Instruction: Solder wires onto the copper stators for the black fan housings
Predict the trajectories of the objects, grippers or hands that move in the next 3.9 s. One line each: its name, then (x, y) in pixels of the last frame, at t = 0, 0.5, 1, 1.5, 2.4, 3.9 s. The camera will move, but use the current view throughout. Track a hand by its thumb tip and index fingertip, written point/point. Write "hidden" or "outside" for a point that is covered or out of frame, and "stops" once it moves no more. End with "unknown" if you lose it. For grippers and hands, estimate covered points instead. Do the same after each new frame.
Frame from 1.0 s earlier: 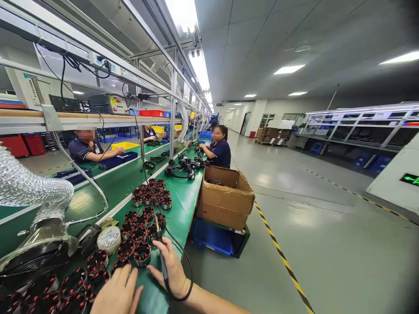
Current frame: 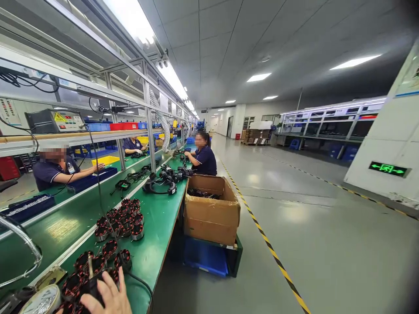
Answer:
soldering iron: (92, 286) (112, 282) (116, 260) (116, 262) (154, 292) outside
bunch of copper-wound stators: (92, 272) (97, 276) (104, 254) (102, 259) (110, 255) (110, 255)
right hand: (86, 309)/(80, 298) (98, 313)/(100, 267) (110, 269)/(108, 252) (105, 278)/(105, 257) (148, 295)/(142, 282) outside

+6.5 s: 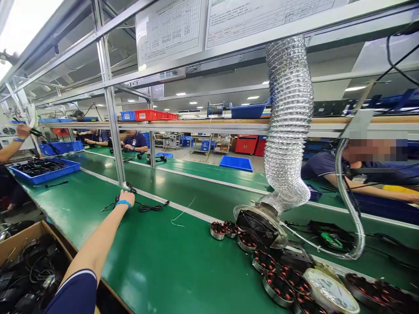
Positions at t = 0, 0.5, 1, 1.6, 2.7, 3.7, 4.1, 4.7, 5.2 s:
soldering iron: hidden hidden outside outside outside outside (222, 236) (218, 250) (230, 259)
black fan housing with cord: (129, 189) (133, 220) (178, 274) (234, 298) (228, 293) (192, 258) stops
black fan housing with cord: hidden (125, 223) (159, 275) outside outside (177, 292) stops
solder wire: (180, 215) (180, 215) (180, 215) (180, 215) (180, 215) (180, 215) (185, 210) (193, 210) (213, 218)
copper-wound stator: hidden hidden hidden hidden hidden hidden (221, 249) (214, 248) (218, 258)
left hand: (137, 201)/(134, 198) (139, 207)/(137, 205) (167, 252)/(160, 242) (211, 282)/(213, 284) (201, 284)/(208, 287) (166, 227)/(162, 229) (180, 221)/(179, 226) (197, 228)/(194, 231) (219, 235)/(213, 243)

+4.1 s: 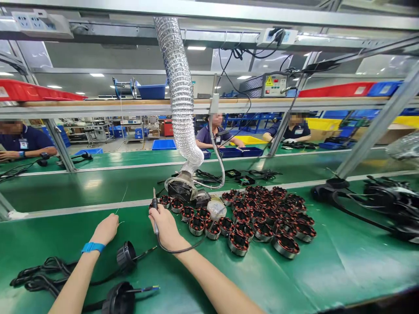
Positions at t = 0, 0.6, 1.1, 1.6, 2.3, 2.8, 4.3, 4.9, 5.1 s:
soldering iron: (156, 214) (155, 227) (165, 229) (166, 226) (167, 230) (168, 231) (164, 227) stops
black fan housing with cord: (126, 256) (126, 256) (126, 256) (126, 256) (126, 256) (126, 256) (132, 247) (136, 246) (136, 249)
solder wire: (120, 208) (128, 204) (147, 202) (152, 204) (152, 203) (149, 210) (147, 206) (146, 205) (150, 208)
copper-wound stator: (157, 225) (152, 228) (156, 234) (158, 230) stops
left hand: (117, 222)/(117, 227) (135, 219)/(133, 223) (153, 214)/(151, 223) (154, 220)/(151, 227) (155, 218)/(152, 226) (153, 230)/(151, 237) (149, 232)/(151, 236) (153, 228)/(152, 234) (153, 233)/(154, 240)
right hand: (152, 217)/(150, 215) (155, 236)/(149, 230) (155, 242)/(158, 229) (159, 238)/(158, 227) (158, 238)/(158, 228) (160, 237)/(159, 228) (155, 228)/(154, 224) stops

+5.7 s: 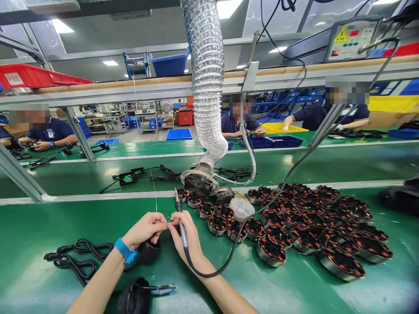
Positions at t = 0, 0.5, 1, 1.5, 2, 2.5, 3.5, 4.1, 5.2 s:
soldering iron: (181, 223) (192, 219) (197, 220) (195, 221) (198, 220) (191, 222) (178, 223) (181, 222) (184, 228)
right hand: (172, 224)/(171, 220) (185, 213)/(184, 202) (186, 217)/(182, 213) (183, 219)/(179, 215) (187, 217)/(182, 213) (181, 214)/(177, 206) (173, 222)/(167, 208) (173, 220)/(171, 206) (176, 221)/(173, 211)

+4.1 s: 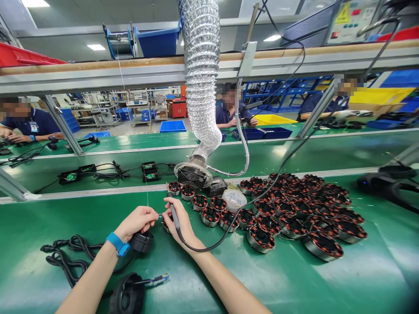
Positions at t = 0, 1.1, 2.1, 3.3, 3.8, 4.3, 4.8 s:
soldering iron: (175, 215) (177, 222) (192, 221) (195, 217) (173, 216) (167, 219) (168, 222)
right hand: (167, 214)/(164, 200) (169, 215)/(166, 205) (183, 212)/(174, 216) (185, 208)/(176, 212) (166, 214)/(162, 202) (164, 217)/(157, 208) (165, 221)/(158, 211)

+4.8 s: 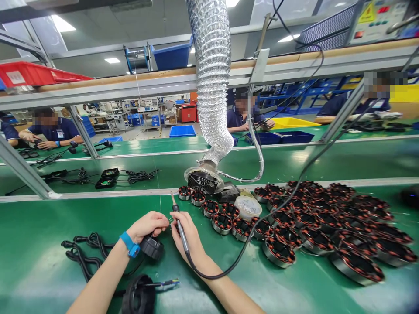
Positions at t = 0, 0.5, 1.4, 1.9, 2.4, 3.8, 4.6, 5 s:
soldering iron: (179, 227) (186, 227) (202, 236) (204, 230) (205, 229) (188, 226) stops
right hand: (177, 226)/(170, 215) (179, 225)/(177, 213) (192, 226)/(185, 231) (195, 222)/(187, 228) (197, 220)/(189, 225) (180, 228)/(180, 208) (176, 234)/(177, 213) (176, 234)/(177, 213)

